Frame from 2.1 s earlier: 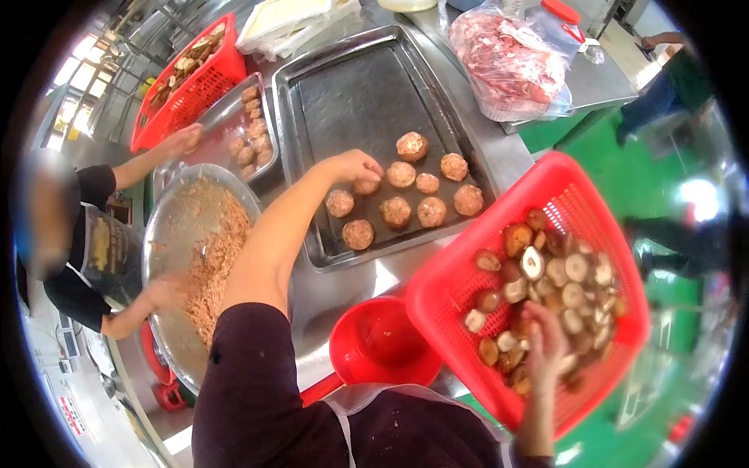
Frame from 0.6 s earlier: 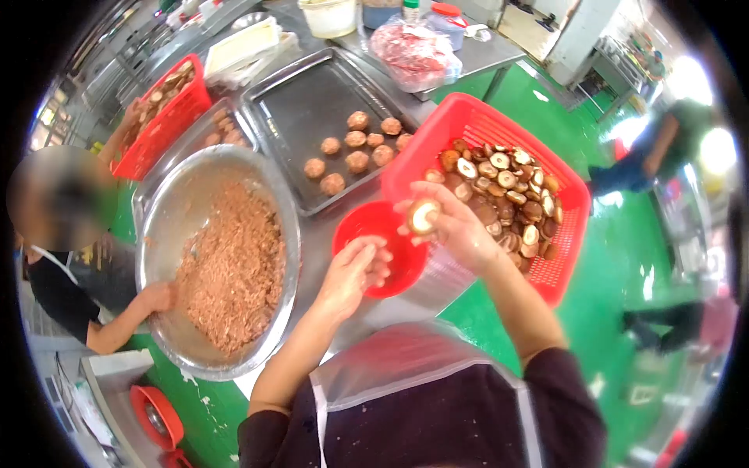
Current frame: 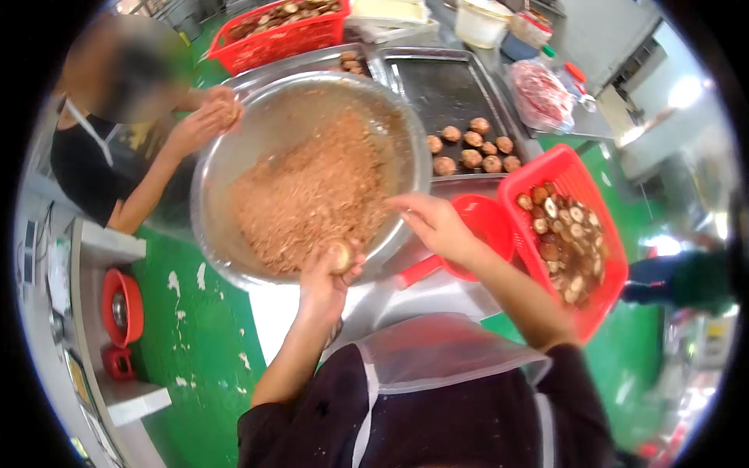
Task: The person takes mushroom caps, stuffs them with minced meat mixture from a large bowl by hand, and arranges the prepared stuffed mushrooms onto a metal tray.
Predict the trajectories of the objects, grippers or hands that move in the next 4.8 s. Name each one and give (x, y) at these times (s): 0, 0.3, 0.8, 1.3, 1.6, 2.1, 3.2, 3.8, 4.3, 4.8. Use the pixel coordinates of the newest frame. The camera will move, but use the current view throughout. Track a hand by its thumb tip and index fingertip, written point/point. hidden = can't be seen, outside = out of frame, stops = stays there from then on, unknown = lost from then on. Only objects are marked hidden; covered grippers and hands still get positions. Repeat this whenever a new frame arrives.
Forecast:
small mushroom cap: (338, 256) (276, 264) (284, 246) (294, 245) (286, 251) (330, 229) (347, 229) (356, 234) (359, 230) (372, 237)
left hand: (333, 249)/(343, 239) (266, 262)/(272, 248) (274, 242)/(285, 230) (275, 241)/(295, 230) (268, 245)/(284, 235) (308, 219)/(331, 211) (345, 230)/(348, 211) (352, 228)/(366, 215) (357, 233)/(360, 210) (354, 230)/(375, 215)
right hand: (402, 217)/(391, 204) (361, 222)/(351, 224) (359, 253)/(353, 251) (344, 258)/(338, 251) (351, 259)/(347, 250) (339, 227)/(328, 201) (365, 236)/(358, 215) (371, 238)/(368, 224) (384, 229)/(382, 213) (399, 233)/(372, 214)

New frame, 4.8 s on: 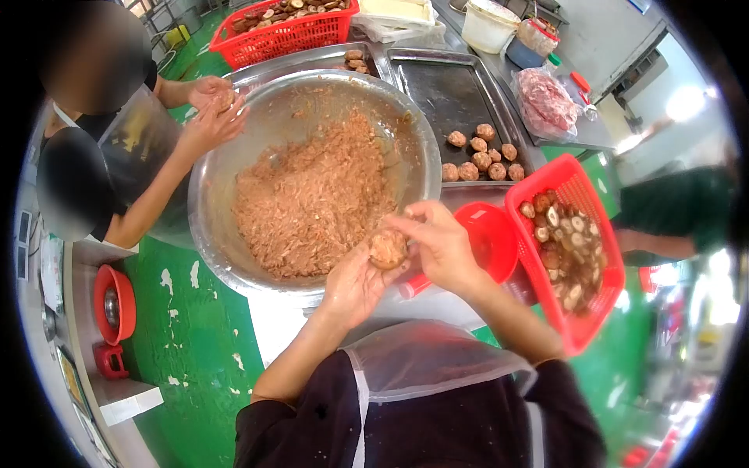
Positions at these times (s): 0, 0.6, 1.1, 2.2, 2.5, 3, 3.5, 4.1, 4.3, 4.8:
small mushroom cap: (387, 248) hidden hidden hidden hidden hidden hidden hidden (489, 248) (463, 144)
left hand: (369, 241)/(390, 225) (352, 233)/(391, 225) (354, 239)/(387, 222) (397, 238)/(422, 224) (402, 240)/(418, 224) (408, 233)/(432, 224) (413, 233)/(435, 226) (460, 228)/(478, 227) (477, 223)/(497, 234) (471, 130)/(469, 139)
right hand: (414, 245)/(389, 225) (374, 254)/(364, 231) (387, 233)/(379, 206) (407, 265)/(402, 234) (411, 240)/(404, 205) (401, 241)/(395, 205) (400, 248)/(393, 210) (442, 242)/(438, 208) (492, 206)/(487, 186) (562, 233)/(559, 223)

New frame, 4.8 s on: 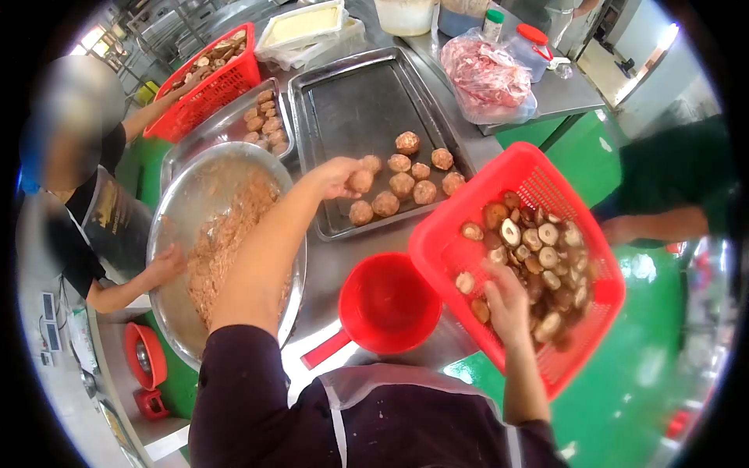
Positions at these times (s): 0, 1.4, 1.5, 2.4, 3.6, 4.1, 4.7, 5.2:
small mushroom cap: (359, 180) (370, 164) stops
large mushroom cap: hidden hidden hidden hidden (217, 386) (190, 362) (192, 342) (201, 331)
left hand: (363, 161)/(368, 169) (347, 246)/(360, 236) (320, 267)/(333, 256) (290, 315)/(303, 308) (212, 387)/(221, 364) (183, 360)/(189, 342) (182, 338)/(189, 327) (186, 328)/(197, 315)
right hand: (487, 283)/(484, 268) (487, 254)/(485, 249) (492, 230)/(492, 227) (497, 216)/(500, 210) (234, 316)/(229, 308) (227, 310)/(218, 297) (251, 335)/(253, 325) (190, 347)/(178, 325)

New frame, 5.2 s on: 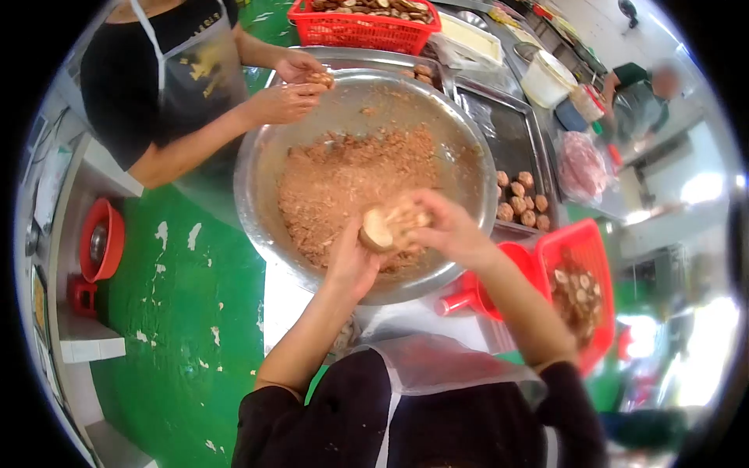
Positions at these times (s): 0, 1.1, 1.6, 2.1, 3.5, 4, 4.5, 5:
large mushroom cap: (378, 229) (435, 257) (426, 263) (399, 248) (448, 263) (480, 288) hidden hidden
left hand: (355, 215)/(381, 209) (417, 234)/(438, 228) (405, 236)/(426, 233) (380, 230)/(408, 230) (424, 239)/(453, 237) (464, 268)/(484, 266) (481, 256)/(503, 258) (472, 256)/(490, 254)
right hand: (408, 237)/(398, 205) (435, 262)/(433, 238) (426, 254)/(428, 235) (462, 189)/(457, 180) (475, 257)/(477, 230) (500, 261)/(487, 239) (487, 267)/(485, 232) (491, 277)/(494, 254)

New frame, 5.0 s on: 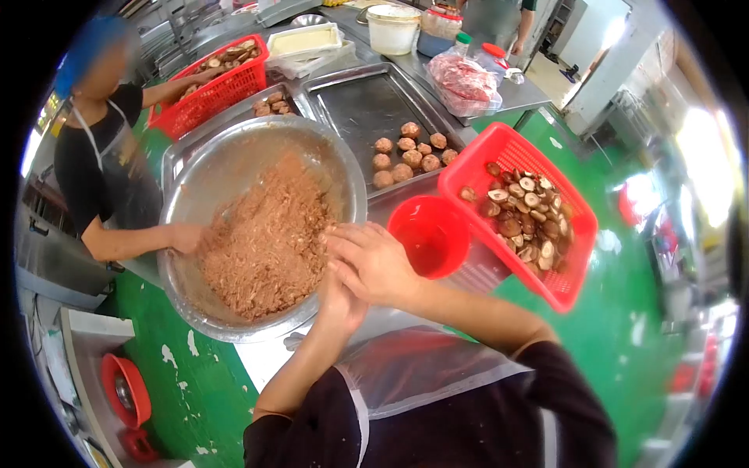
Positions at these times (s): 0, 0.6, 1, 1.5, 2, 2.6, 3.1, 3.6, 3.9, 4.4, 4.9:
large mushroom cap: hidden (349, 265) (345, 261) (344, 258) (364, 263) (383, 248) (432, 217) (433, 163) (412, 109) (420, 124) (417, 124)
left hand: (324, 248)/(352, 233) (319, 246)/(350, 231) (313, 250)/(340, 233) (314, 246)/(342, 230) (333, 249)/(365, 238) (353, 232)/(384, 222) (415, 185)/(440, 183) (422, 134)/(439, 140) (408, 90)/(418, 102) (432, 112)/(423, 120) (421, 104)/(415, 113)
right hand: (340, 259)/(331, 238) (324, 244)/(317, 230) (321, 224)/(308, 215) (329, 219)/(321, 205) (335, 216)/(327, 222) (381, 208)/(360, 199) (416, 192)/(403, 176) (465, 137)/(457, 120) (511, 158)/(506, 151) (532, 180)/(526, 176) (527, 179)/(522, 175)

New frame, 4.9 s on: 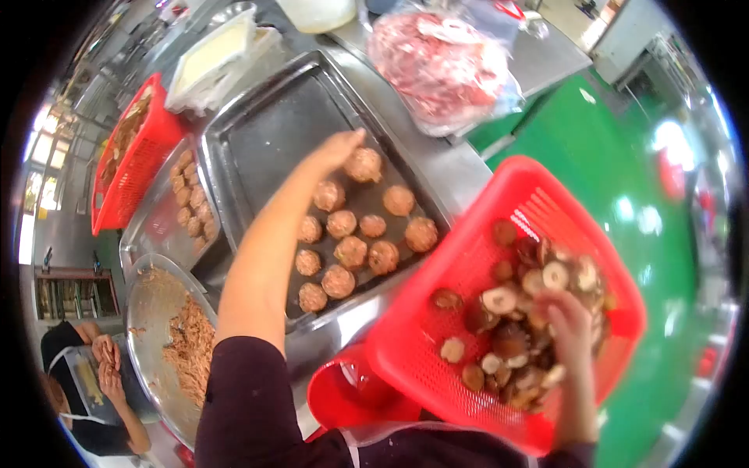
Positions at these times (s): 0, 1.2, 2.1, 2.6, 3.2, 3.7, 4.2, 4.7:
large mushroom cap: (364, 164) hidden (338, 162) stops
dark brown mushroom cap: (480, 316) (480, 316) (495, 294) outside (229, 458) (212, 429) (221, 440) (218, 448)
left hand: (361, 129)/(360, 140) (357, 144)/(363, 138) outside/(249, 451) outside outside/(206, 461) (188, 442)/(189, 433) (196, 442)/(200, 437) (204, 464)/(205, 439)
right hand: (550, 309)/(543, 295) (556, 342)/(553, 329) (499, 323)/(504, 310) outside (228, 404)/(219, 396) (261, 398)/(254, 391) (208, 458)/(195, 453) outside

